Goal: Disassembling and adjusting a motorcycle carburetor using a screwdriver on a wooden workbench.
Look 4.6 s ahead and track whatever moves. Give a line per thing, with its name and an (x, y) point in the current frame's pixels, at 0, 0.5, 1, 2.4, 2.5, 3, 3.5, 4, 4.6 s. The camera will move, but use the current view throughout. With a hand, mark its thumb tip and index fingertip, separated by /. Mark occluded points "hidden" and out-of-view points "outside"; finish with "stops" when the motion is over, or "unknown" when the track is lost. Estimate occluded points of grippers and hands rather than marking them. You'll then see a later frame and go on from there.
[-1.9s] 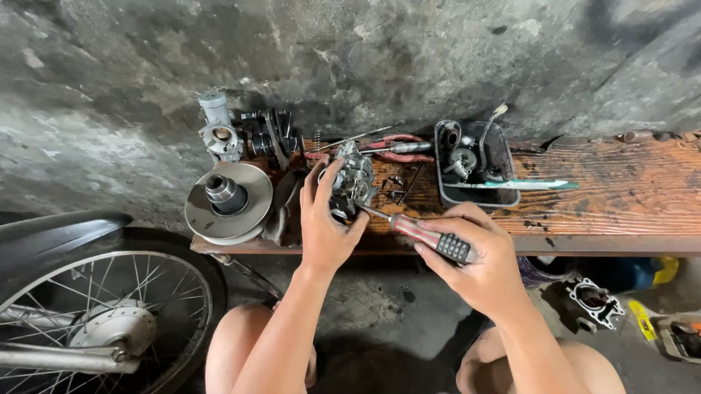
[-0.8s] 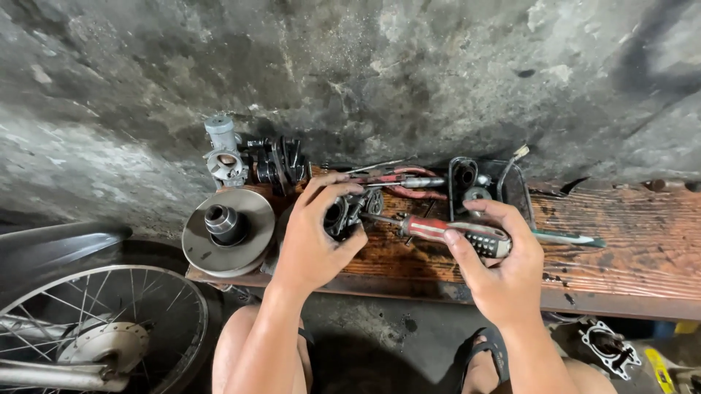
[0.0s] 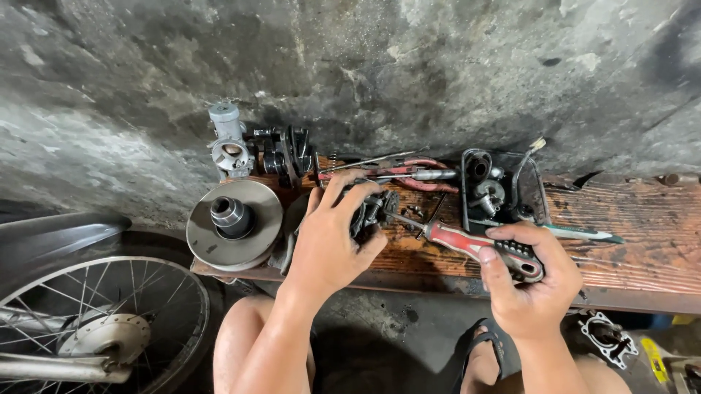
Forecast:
red and black handled screwdriver: (467, 243) (456, 247) (456, 245) (454, 234) (452, 238) (452, 245) (452, 243) (452, 246) (446, 248)
left hand: (379, 233)/(377, 188) (376, 226)/(375, 182) (376, 225)/(375, 183) (373, 217)/(374, 182) stops
right hand: (488, 247)/(495, 236) (466, 257)/(478, 242) (459, 256)/(468, 241) (471, 252)/(478, 229) (460, 266)/(466, 238) (480, 250)/(503, 197) (475, 246)/(498, 198) (458, 249)/(465, 239) (449, 274)/(456, 244)

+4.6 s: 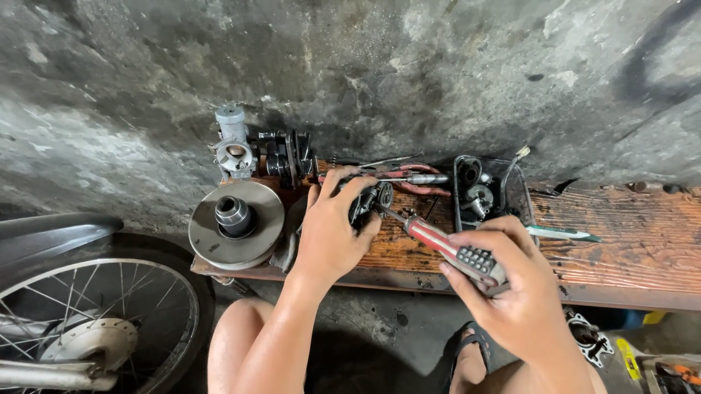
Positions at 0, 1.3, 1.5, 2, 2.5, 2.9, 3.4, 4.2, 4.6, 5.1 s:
red and black handled screwdriver: (445, 244) (454, 232) (454, 232) (455, 234) (454, 239) (454, 235) (456, 234) (402, 293) (395, 290) (404, 275)
left hand: (374, 216)/(374, 182) (375, 218)/(375, 181) (376, 218)/(376, 182) (376, 221)/(376, 184) (376, 220)/(377, 183) (377, 219)/(377, 183) (378, 219)/(377, 184) (375, 220)/(378, 190) (375, 227)/(382, 192) (373, 236)/(382, 193)
right hand: (448, 268)/(454, 240) (461, 252)/(499, 200) (446, 250)/(499, 187) (478, 243)/(513, 190) (452, 250)/(499, 192) (457, 242)/(476, 207) (471, 235)/(476, 230) (393, 241)/(391, 221) (388, 231)/(386, 221) (394, 218)/(388, 217)

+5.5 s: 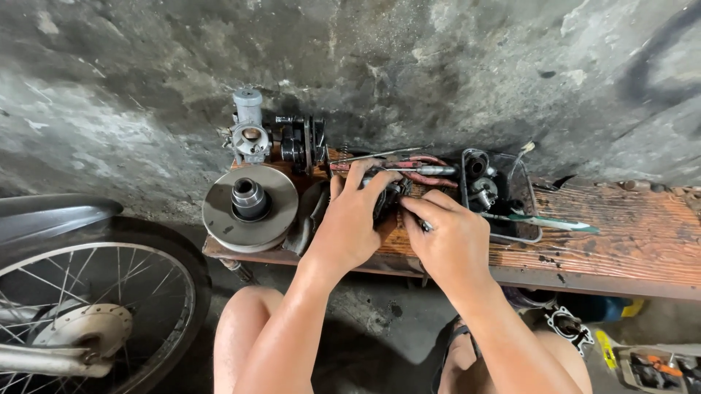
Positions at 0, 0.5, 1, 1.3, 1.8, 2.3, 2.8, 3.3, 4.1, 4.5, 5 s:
red and black handled screwdriver: (424, 257) (427, 258) (426, 262) (427, 272) (486, 237) (477, 215) (471, 212) (463, 218) stops
left hand: (389, 221)/(398, 181) (387, 225)/(396, 183) (386, 223)/(394, 182) (387, 213)/(393, 176) (395, 208)/(393, 168) (390, 205)/(390, 169) (387, 205)/(388, 168) (383, 205)/(388, 167) stops
right hand: (409, 208)/(403, 204) (406, 207)/(405, 210) (401, 202)/(400, 199) (403, 224)/(405, 214) (582, 213)/(540, 214) (577, 229)/(539, 223) (554, 228)/(527, 224) (463, 225)/(471, 205) (476, 228)/(494, 194) (462, 223)/(485, 191) (451, 226)/(491, 185)

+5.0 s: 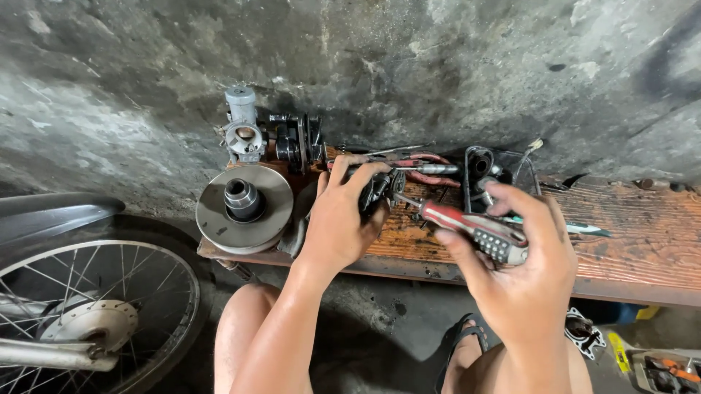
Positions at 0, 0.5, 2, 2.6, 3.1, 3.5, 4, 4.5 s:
red and black handled screwdriver: (460, 223) (464, 218) (420, 264) (409, 265) (424, 254) (414, 261) (403, 264) (445, 264)
right hand: (446, 231)/(490, 187) (480, 214)/(495, 200) (397, 199)/(384, 191) (402, 199)/(384, 192) (400, 196)/(392, 193) (395, 202)/(392, 200) (395, 198)/(392, 195) (434, 205)/(438, 202)

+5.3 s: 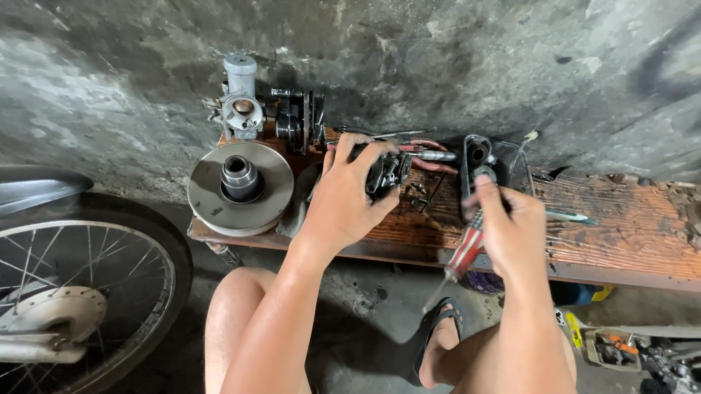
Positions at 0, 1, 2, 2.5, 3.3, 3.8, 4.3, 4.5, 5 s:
red and black handled screwdriver: (468, 246) (419, 140) (431, 141) stops
small silver metal lever: hidden hidden hidden (391, 177) (389, 180) (396, 185) (395, 185) (396, 185) (400, 190)
left hand: (393, 191)/(392, 154) (394, 190)/(395, 153) (392, 189)/(396, 147) (391, 180)/(394, 139) (378, 185)/(390, 142) (379, 188)/(391, 149) stops
right hand: (482, 179)/(463, 207) (426, 127)/(454, 128) (394, 198)/(395, 174) (390, 194)/(395, 178) (389, 197)/(396, 175) (397, 198)/(405, 180) (394, 196)/(404, 179) (390, 198)/(405, 180) (396, 201)/(406, 188)

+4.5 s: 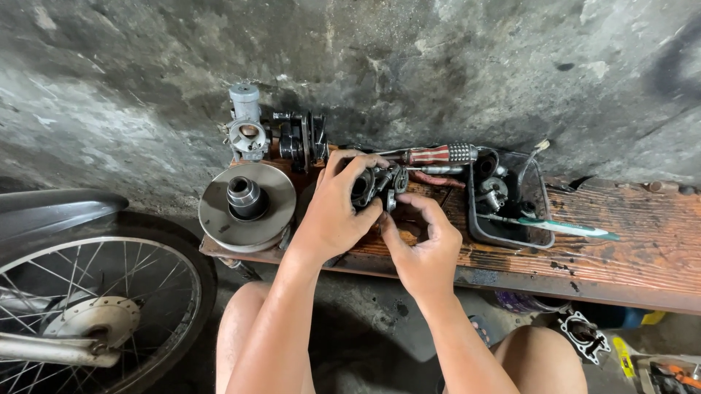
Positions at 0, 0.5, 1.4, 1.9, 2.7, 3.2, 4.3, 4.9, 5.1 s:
small silver metal lever: (391, 200) (399, 204) (454, 185) (484, 175) (506, 209) stops
small flat gray metal plate: hidden hidden hidden hidden hidden (379, 194) (381, 190) (467, 178) (514, 187)
left hand: (375, 202)/(387, 162) (377, 202)/(387, 163) (376, 196)/(383, 161) (376, 196)/(383, 161) (385, 185)/(385, 159) (360, 164)/(380, 155) (357, 161)/(376, 153) (363, 162)/(375, 155) (378, 173)/(374, 156)
right hand: (386, 213)/(400, 195) (395, 215)/(404, 202) (415, 190)/(419, 183) (488, 178)/(493, 169) (403, 210)/(397, 200) (370, 197)/(376, 196) (378, 196)/(380, 193) (478, 188)/(478, 185) (525, 194)/(525, 193)

